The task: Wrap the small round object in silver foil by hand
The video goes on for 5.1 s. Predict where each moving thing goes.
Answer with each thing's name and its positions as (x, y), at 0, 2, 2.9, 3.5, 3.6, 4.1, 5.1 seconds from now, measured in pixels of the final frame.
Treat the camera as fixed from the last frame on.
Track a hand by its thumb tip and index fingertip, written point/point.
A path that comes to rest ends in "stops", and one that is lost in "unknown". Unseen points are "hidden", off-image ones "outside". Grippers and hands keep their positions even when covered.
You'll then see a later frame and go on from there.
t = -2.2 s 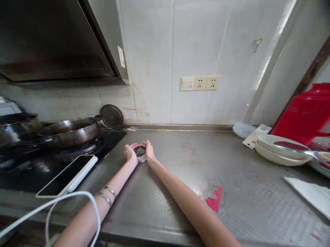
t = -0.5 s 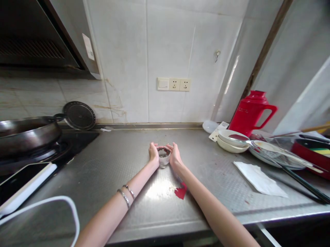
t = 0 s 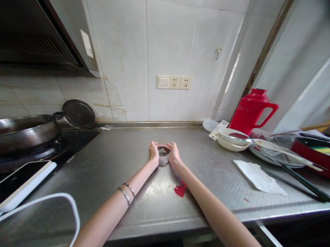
small piece of silvery white foil: hidden hidden (159, 156) (155, 146) (161, 141) stops
left hand: (153, 142)/(157, 143) (155, 144)/(158, 144) (144, 138)/(148, 139) (146, 136)/(148, 137) (148, 135)/(150, 136) (167, 144)/(169, 141) (161, 136)/(162, 139)
right hand: (172, 143)/(167, 144) (169, 142)/(162, 144) (163, 162)/(161, 162) (161, 150)/(161, 152) (164, 144)/(163, 145) (169, 138)/(168, 140) (166, 140)/(165, 139)

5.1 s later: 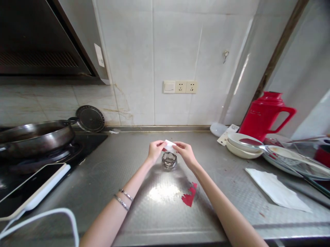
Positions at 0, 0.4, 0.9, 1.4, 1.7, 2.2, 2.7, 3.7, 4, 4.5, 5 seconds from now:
small piece of silvery white foil: (170, 146) (170, 141) (169, 156) (169, 156) (169, 155) (169, 157) (168, 158) (167, 160) (168, 160) (167, 159) (165, 158)
left hand: (168, 142)/(168, 144) (165, 145)/(163, 141) (174, 169)/(165, 147) (173, 168)/(168, 152) stops
right hand: (173, 146)/(171, 145) (173, 144)/(172, 145) (174, 159)/(171, 161) (178, 161)/(171, 160) (175, 159)/(175, 160) (178, 160)/(175, 161) (179, 163)/(174, 167) (175, 164)/(173, 166) (170, 166)/(169, 163) (176, 166)/(171, 167) (169, 163)/(168, 164)

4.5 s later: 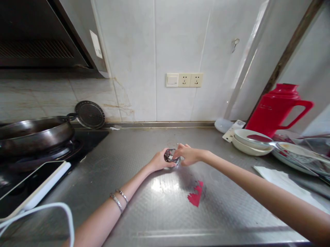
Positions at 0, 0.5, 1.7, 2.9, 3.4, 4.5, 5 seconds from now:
right hand: (181, 163)/(176, 164) (174, 161)/(172, 161) unknown

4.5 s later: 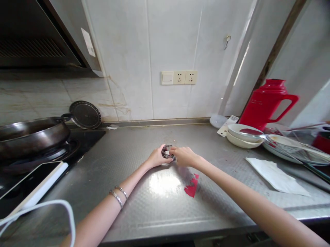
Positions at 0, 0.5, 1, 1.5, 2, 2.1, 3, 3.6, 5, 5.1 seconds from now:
small round glass dish: (168, 154) (168, 153) (167, 153) (168, 153) (168, 153) (167, 153) (167, 152) (165, 146) (161, 147) (161, 148)
left hand: (172, 160)/(168, 148) (172, 160)/(169, 147) (172, 161)/(169, 147) (172, 161)/(168, 148) (172, 161)/(168, 148) (172, 161)/(168, 147) (168, 150)/(168, 145) (164, 136)/(169, 140) (163, 140)/(164, 139) (162, 140)/(164, 139)
right hand: (178, 160)/(171, 157) (175, 161)/(167, 155) (175, 161)/(165, 155) (174, 162)/(166, 158) (174, 162)/(168, 159) (174, 162)/(166, 157) (173, 158)/(171, 156) (171, 153)/(168, 151) (169, 157)/(161, 150) (169, 159)/(160, 151)

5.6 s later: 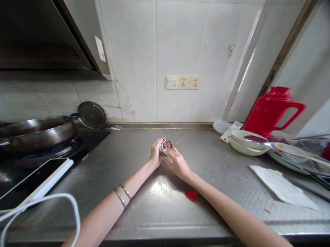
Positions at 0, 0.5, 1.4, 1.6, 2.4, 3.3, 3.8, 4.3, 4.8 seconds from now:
left hand: (163, 140)/(165, 140) (164, 138)/(172, 146) (164, 140)/(170, 141) (163, 141)/(171, 144) (164, 140)/(169, 143) (165, 140)/(170, 145) (163, 139)/(169, 143) (163, 140)/(170, 143) (165, 139)/(172, 146)
right hand: (165, 159)/(162, 155) (172, 158)/(169, 161) (170, 156)/(166, 152) (175, 157)/(169, 157) (168, 158)/(167, 157) (173, 158)/(169, 159) (170, 160)/(163, 156) (169, 157)/(165, 155) (173, 158)/(169, 158)

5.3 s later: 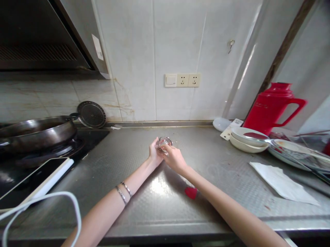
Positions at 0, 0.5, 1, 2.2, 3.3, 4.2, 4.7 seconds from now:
small piece of silvery white foil: (161, 148) (167, 143) (166, 149) (166, 150) (167, 151) (164, 148) (165, 153)
right hand: (165, 154)/(161, 151) (171, 151)/(167, 150) (172, 154)/(170, 156) (171, 155)/(168, 157) (171, 156)/(166, 157) (165, 157)/(163, 154) (170, 158)/(168, 159)

